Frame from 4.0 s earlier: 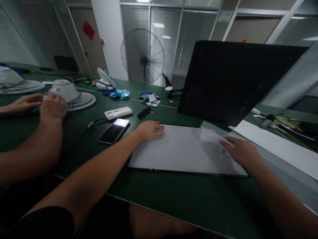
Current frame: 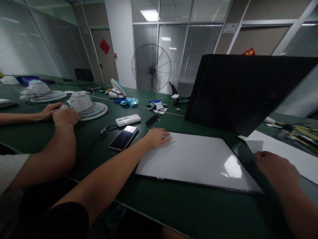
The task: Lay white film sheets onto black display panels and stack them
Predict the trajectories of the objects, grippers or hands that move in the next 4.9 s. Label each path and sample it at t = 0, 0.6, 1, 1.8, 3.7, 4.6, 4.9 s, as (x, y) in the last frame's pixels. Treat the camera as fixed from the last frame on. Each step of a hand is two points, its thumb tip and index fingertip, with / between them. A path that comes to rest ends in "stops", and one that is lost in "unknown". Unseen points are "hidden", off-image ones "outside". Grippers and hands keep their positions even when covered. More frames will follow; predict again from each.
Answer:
translucent film sheet: (291, 176) (223, 165) (212, 170) (196, 161) (187, 158) hidden hidden
opaque white sheet: (288, 153) (288, 153) (288, 153) (288, 153) outside (191, 153) (192, 158)
left hand: (171, 138)/(170, 135) (170, 138)/(169, 136) (170, 138)/(169, 136) (166, 132)/(167, 134) (166, 137)/(166, 132) (162, 138)/(167, 131) (164, 135)/(165, 133)
right hand: (256, 152)/(259, 159) (202, 173)/(196, 171) (193, 202)/(178, 180) (223, 160)/(217, 151) (258, 153)/(258, 157) (220, 154)/(221, 147) (223, 153)/(224, 152)

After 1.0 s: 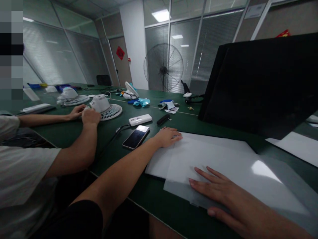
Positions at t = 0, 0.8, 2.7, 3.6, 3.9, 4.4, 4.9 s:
translucent film sheet: (234, 179) (211, 165) (201, 161) hidden hidden hidden hidden
opaque white sheet: (298, 147) (298, 147) outside (207, 157) (208, 162) (208, 163) (212, 162)
left hand: (182, 138)/(181, 136) (178, 132)/(179, 134) (178, 137)/(178, 132) (173, 138)/(179, 131) (176, 136)/(177, 133) (178, 139)/(176, 134) (180, 141)/(176, 135)
right hand: (210, 213)/(191, 185) (248, 166)/(239, 156) (299, 161)/(300, 167) (243, 160)/(245, 151) (247, 158)/(248, 158) (255, 157)/(264, 151) (277, 150)/(266, 147)

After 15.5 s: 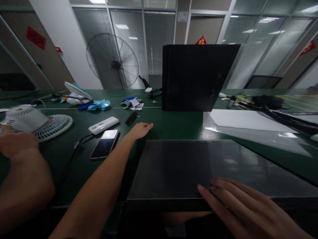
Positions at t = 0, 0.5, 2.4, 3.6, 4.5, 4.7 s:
black display panel: hidden (179, 145) (164, 149) (170, 156) (174, 140) (171, 133)
translucent film sheet: (248, 136) (248, 136) (249, 141) (254, 142) (251, 136) (251, 135)
clear acrylic plate: hidden (179, 143) (157, 147) (170, 155) (170, 139) (167, 133)
left hand: (152, 125)/(151, 130) (146, 131)/(143, 125) (121, 122)/(119, 118) (136, 163)/(125, 153) (144, 135)/(140, 128) (144, 131)/(140, 125)

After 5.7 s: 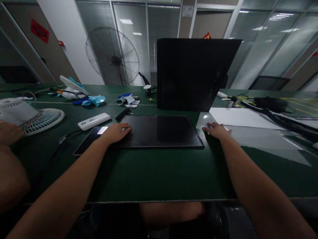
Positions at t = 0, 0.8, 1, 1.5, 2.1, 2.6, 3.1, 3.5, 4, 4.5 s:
translucent film sheet: (248, 135) (169, 135) (170, 135) (171, 129) (170, 132) (180, 132) (175, 130) stops
opaque white sheet: (246, 118) (246, 118) (246, 118) (246, 118) (246, 118) (246, 118) (249, 124) (259, 139) (259, 145) (178, 136)
left hand: (130, 129)/(130, 127) (139, 131)/(141, 126) (141, 140)/(141, 128) (124, 126)/(121, 124) (106, 124)/(105, 124) (144, 137)/(145, 128) (140, 134)/(141, 129) (139, 134)/(141, 129) (140, 135)/(140, 128) (140, 138)/(140, 125)
right hand: (205, 127)/(208, 123) (150, 157)/(152, 142) (160, 145)/(159, 137) (175, 138)/(175, 134) (174, 141)/(173, 136) (202, 122)/(201, 118) (210, 125)/(217, 123) (211, 124)/(213, 125) (207, 116)/(207, 118) (154, 163)/(146, 149)

